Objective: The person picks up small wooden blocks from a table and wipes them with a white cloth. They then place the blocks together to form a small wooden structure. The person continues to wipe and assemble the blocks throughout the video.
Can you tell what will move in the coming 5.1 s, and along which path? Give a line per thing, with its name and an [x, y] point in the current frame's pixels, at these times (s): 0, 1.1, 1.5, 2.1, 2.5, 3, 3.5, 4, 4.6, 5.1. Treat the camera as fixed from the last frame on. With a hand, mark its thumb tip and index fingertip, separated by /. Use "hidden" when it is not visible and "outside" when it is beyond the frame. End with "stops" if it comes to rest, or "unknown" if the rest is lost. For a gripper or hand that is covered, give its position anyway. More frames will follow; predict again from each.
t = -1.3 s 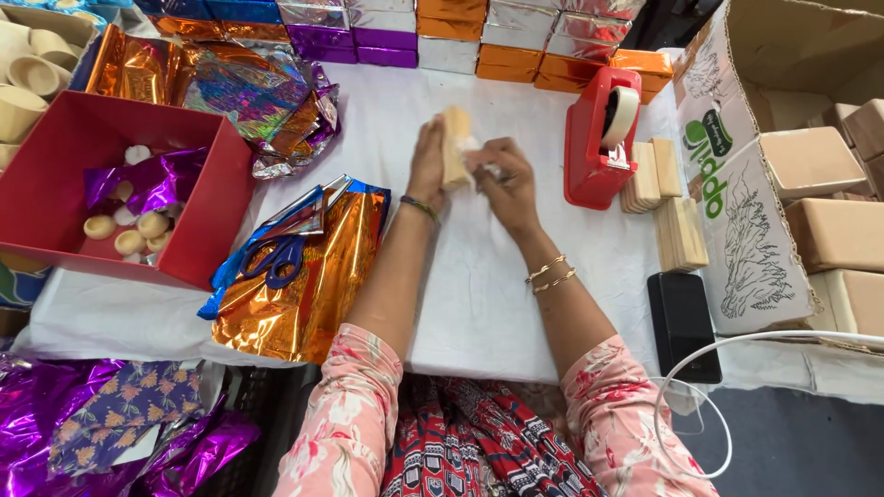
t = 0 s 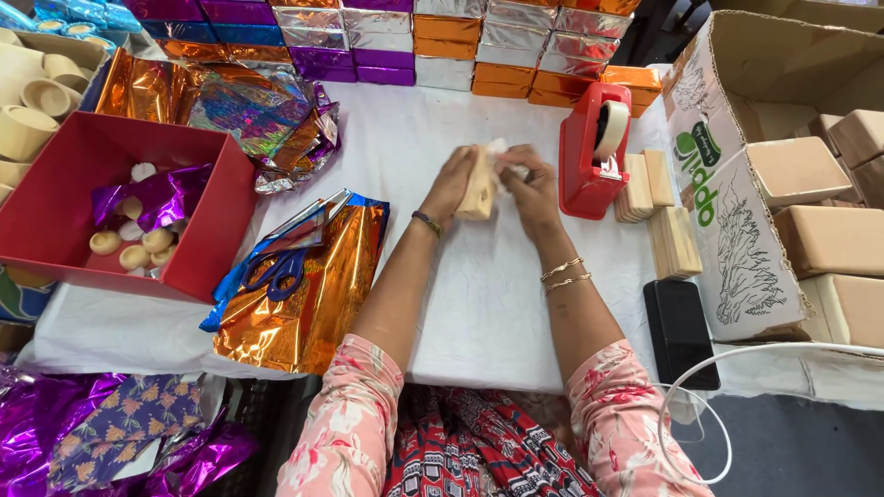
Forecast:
small wooden box with swivel lid: [477, 185] [460, 154] [471, 146] [462, 141] [494, 130] [438, 153] [463, 170] [467, 181] [457, 181] [457, 180]
small white cloth: [503, 160] [482, 185] [485, 172] [480, 182] [490, 178] [502, 173] hidden hidden hidden hidden
left hand: [474, 147]/[486, 154] [445, 128]/[470, 136] [464, 133]/[477, 136] [444, 133]/[468, 136] [492, 155]/[469, 116] [415, 125]/[416, 126] [448, 131]/[412, 119] [427, 137]/[402, 161] [216, 119]/[221, 119] [188, 244]/[187, 226]
right hand: [495, 170]/[494, 159] [477, 188]/[475, 173] [476, 182]/[482, 163] [476, 181]/[472, 160] [474, 181]/[468, 174] [500, 176]/[494, 165] [467, 203]/[480, 161] [469, 208]/[477, 167] [461, 207]/[469, 168] [458, 206]/[468, 167]

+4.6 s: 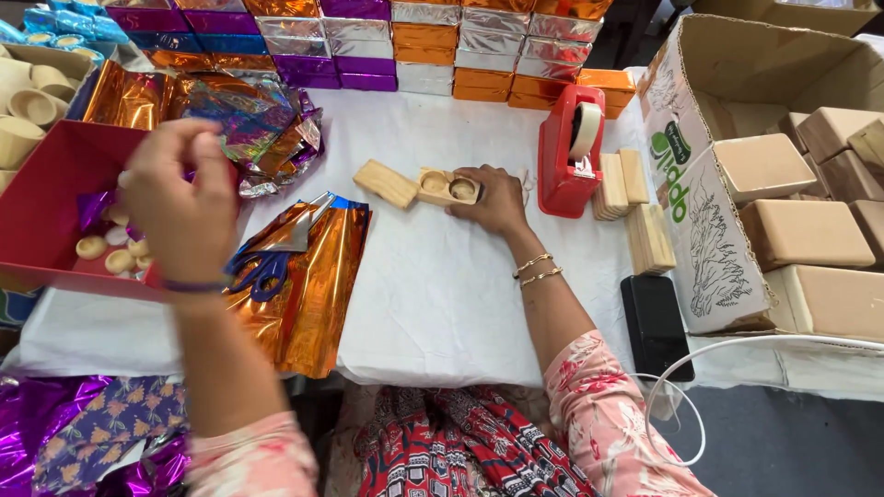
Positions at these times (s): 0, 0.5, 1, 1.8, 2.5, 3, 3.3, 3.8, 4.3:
small round wooden cup: hidden hidden [116, 153] [429, 180] [429, 180] [429, 180] [429, 180] [429, 180] hidden
left hand: [205, 133]/[210, 133] [180, 259]/[179, 240] [128, 166]/[118, 143] [422, 201]/[426, 186] [314, 148]/[310, 156] [181, 251]/[189, 240] [171, 257]/[173, 252] [354, 177]/[354, 150] [452, 175]/[457, 174]

